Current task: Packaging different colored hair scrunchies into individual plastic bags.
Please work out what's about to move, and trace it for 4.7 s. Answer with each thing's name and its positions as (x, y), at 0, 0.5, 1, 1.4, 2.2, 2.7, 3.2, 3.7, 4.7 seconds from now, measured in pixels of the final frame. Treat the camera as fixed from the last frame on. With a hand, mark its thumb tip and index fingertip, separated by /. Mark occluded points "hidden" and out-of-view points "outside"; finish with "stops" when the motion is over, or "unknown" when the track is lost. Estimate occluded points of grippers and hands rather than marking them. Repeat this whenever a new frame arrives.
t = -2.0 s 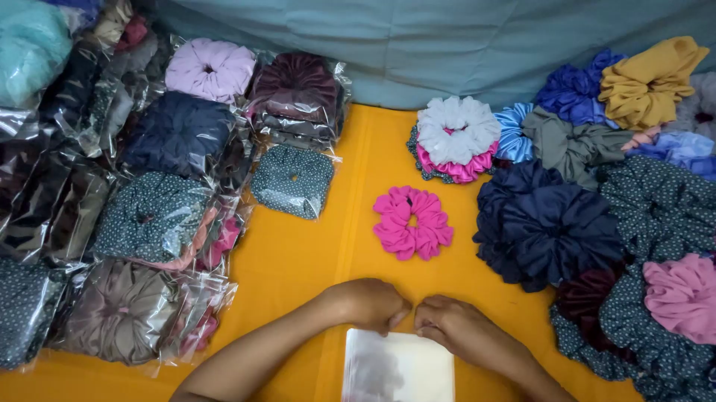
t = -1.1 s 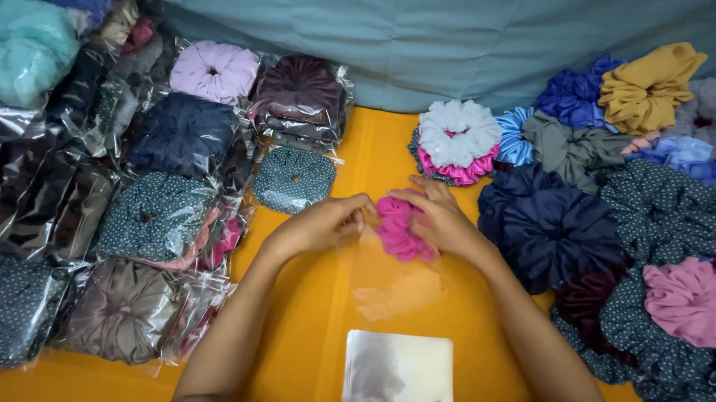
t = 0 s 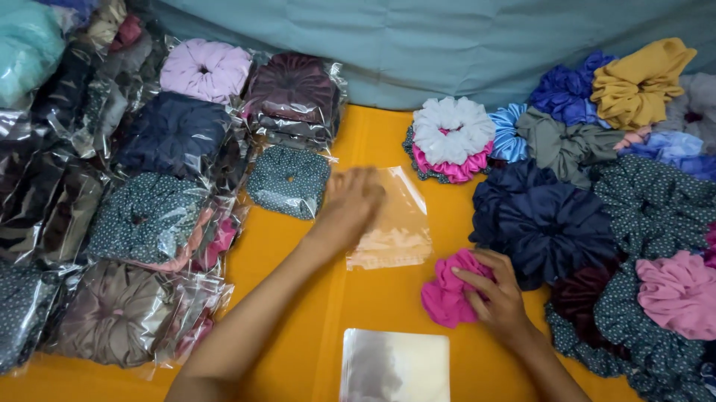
hot pink scrunchie: (454, 288) (395, 279) (392, 280) (392, 275) (402, 245) (404, 242) (399, 236) (396, 223) (391, 212)
left hand: (345, 214)/(375, 193) (379, 244)/(377, 240) (380, 240)/(393, 237) (384, 250)/(403, 232) (383, 260)/(411, 240) (378, 257)/(410, 233) (373, 258)/(409, 235) stops
right hand: (468, 280)/(458, 271) (401, 269)/(383, 256) (399, 271)/(378, 255) (399, 262)/(395, 248) (409, 238)/(423, 194) (412, 266)/(400, 256) (385, 267)/(388, 244) (381, 254)/(383, 233) (381, 258)/(376, 239)

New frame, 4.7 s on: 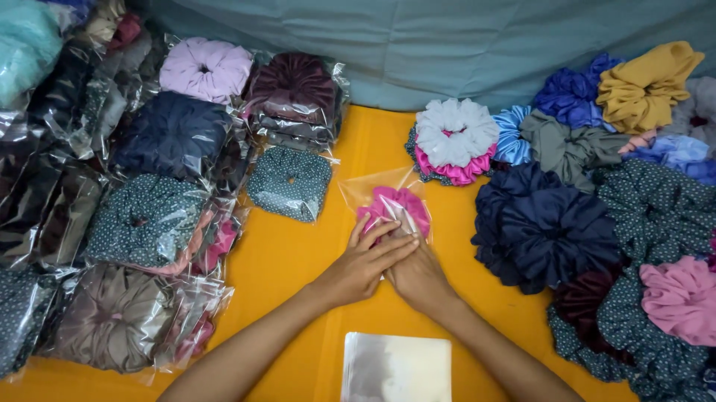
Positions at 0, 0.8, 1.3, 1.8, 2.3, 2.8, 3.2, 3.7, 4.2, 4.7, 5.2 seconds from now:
hot pink scrunchie: (395, 216) (387, 202) (387, 201) (393, 201) (396, 205) (396, 210) (395, 207) (391, 205) (392, 205) (392, 206) (401, 223)
clear plastic bag: (387, 212) (390, 218) (390, 218) (391, 220) (393, 219) (392, 222) (393, 223) (392, 222) (392, 222) (392, 223) (398, 236)
left hand: (379, 264)/(416, 246) (377, 267)/(416, 245) (380, 271)/(415, 245) (404, 204)/(405, 181) (394, 205)/(402, 181) (400, 215)/(413, 195) (407, 228)/(417, 201) (420, 244)/(425, 205) (412, 232)/(421, 204) (410, 237)/(424, 207) (411, 260)/(430, 232)
right hand: (385, 262)/(380, 242) (359, 243)/(356, 205) (360, 227)/(359, 194) (359, 239)/(362, 197) (364, 248)/(378, 219) (367, 258)/(381, 230) (360, 269)/(368, 247) (364, 265)/(367, 237) (377, 281)/(372, 261) (433, 239)/(438, 218) (440, 266)/(430, 263)

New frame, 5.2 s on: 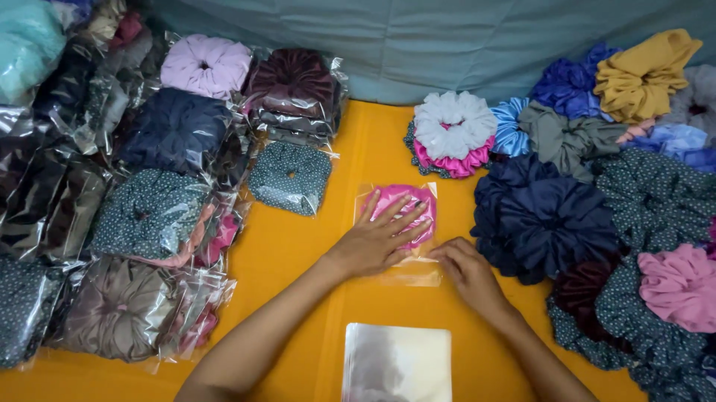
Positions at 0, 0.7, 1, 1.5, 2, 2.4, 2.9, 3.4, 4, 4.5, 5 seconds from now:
hot pink scrunchie: (399, 217) (398, 220) (400, 218) (402, 219) (401, 221) (404, 220) (405, 218) (404, 220) (414, 233) (406, 237) (410, 237)
clear plastic bag: (397, 230) (396, 231) (398, 226) (402, 223) (401, 222) (404, 221) (405, 220) (404, 222) (412, 232) (406, 237) (407, 237)
left hand: (410, 253)/(429, 225) (409, 256)/(429, 227) (411, 258)/(405, 241) (400, 263)/(398, 254) (354, 278)/(379, 257) (376, 255)/(375, 251) (375, 250)/(373, 250) (372, 259)/(381, 237) (386, 209)/(380, 206) (377, 208)/(368, 197) (410, 232)/(404, 201)
right hand: (439, 259)/(429, 256) (436, 266)/(430, 267) (438, 257)/(432, 256) (438, 255)/(436, 252) (437, 252)/(439, 250) (442, 249)/(440, 246) (441, 247)/(431, 242) (437, 264)/(431, 238) (457, 211)/(449, 211) (435, 212)/(440, 196) (435, 211)/(435, 196)

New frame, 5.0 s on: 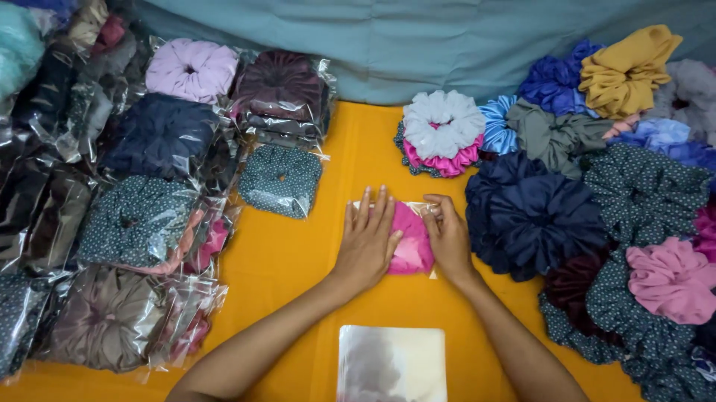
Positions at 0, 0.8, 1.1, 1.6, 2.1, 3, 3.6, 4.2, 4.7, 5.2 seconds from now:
hot pink scrunchie: (401, 237) (396, 238) (396, 239) (396, 238) (397, 238) (395, 238) (392, 238) (398, 239) (394, 239) (322, 199)
clear plastic bag: (398, 237) (393, 238) (395, 239) (395, 238) (396, 238) (394, 238) (392, 238) (395, 240) (392, 240) (322, 200)
left hand: (400, 232)/(394, 201) (401, 237)/(394, 203) (400, 238)/(394, 204) (399, 236)/(394, 202) (399, 236)/(394, 202) (397, 236)/(393, 203) (392, 236)/(374, 219) (392, 244)/(370, 210) (358, 212)/(358, 205) (286, 169)/(289, 156)
right hand: (425, 210)/(425, 196) (417, 222)/(417, 196) (404, 242)/(403, 209) (403, 243)/(403, 209) (403, 243)/(403, 209) (402, 243)/(401, 209) (404, 244)/(403, 209) (422, 234)/(434, 193) (422, 233)/(430, 211) (349, 192)/(358, 170)

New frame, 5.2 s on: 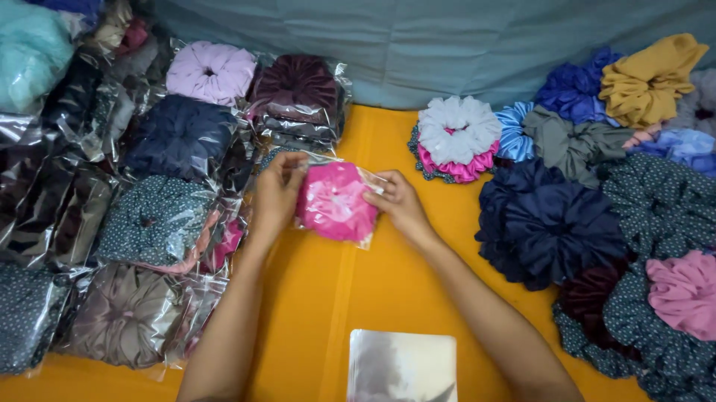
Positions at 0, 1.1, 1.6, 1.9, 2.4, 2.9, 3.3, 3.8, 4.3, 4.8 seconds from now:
hot pink scrunchie: (337, 201) (298, 176) stops
clear plastic bag: (337, 202) (298, 180) stops
pale blue-white scrunchie: (458, 128) (458, 128) (458, 128) (458, 128) (456, 130) (429, 171) (413, 222) stops
left hand: (303, 171)/(306, 158) (314, 171)/(289, 148) (312, 169)/(288, 145) (316, 166)/(298, 143) (395, 235)/(408, 222) (378, 214)/(390, 191) (381, 244)/(408, 231) (398, 246)/(397, 241) (391, 251)/(402, 240) (394, 259)/(406, 239)
right hand: (363, 196)/(373, 174) (335, 157)/(332, 164) (337, 165)/(342, 160) (384, 213)/(379, 203) (428, 165)/(448, 129) (434, 195)/(439, 173) (413, 264)/(411, 234) (409, 265)/(418, 252) (420, 251)/(421, 254) (419, 254)/(416, 247)

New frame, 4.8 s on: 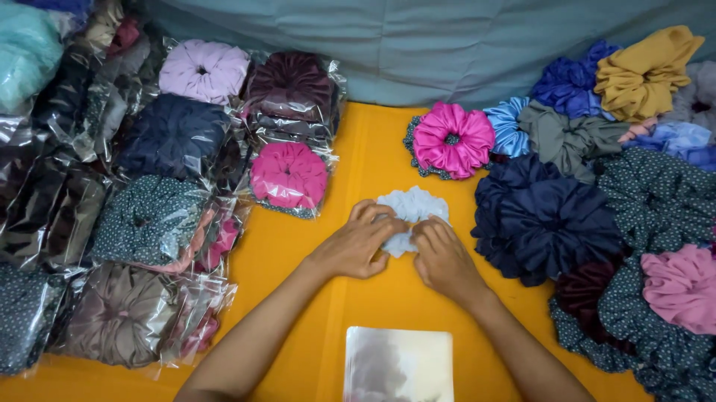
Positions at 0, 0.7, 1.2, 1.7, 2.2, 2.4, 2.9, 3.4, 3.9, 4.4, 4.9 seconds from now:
pale blue-white scrunchie: (412, 220) (416, 222) (415, 222) (412, 222) (412, 221) (410, 228) (413, 230) (419, 227) (420, 229) (423, 231) (427, 240)
left hand: (390, 255)/(401, 234) (397, 257)/(396, 234) (397, 258)/(396, 243) (394, 245)/(397, 240) (390, 238)/(391, 238) (392, 240)/(397, 237) (401, 257)/(405, 249) (391, 242)/(393, 238) (383, 243)/(395, 234) (390, 248)/(393, 238) (381, 267)/(384, 274)
right hand: (415, 249)/(412, 243) (392, 261)/(396, 233) (401, 264)/(403, 244) (418, 247)/(415, 247) (425, 250)/(418, 247) (393, 271)/(398, 241) (419, 250)/(416, 252) (421, 247)/(414, 249) (414, 257)/(405, 252) (404, 261)/(405, 250) (412, 333)/(405, 315)

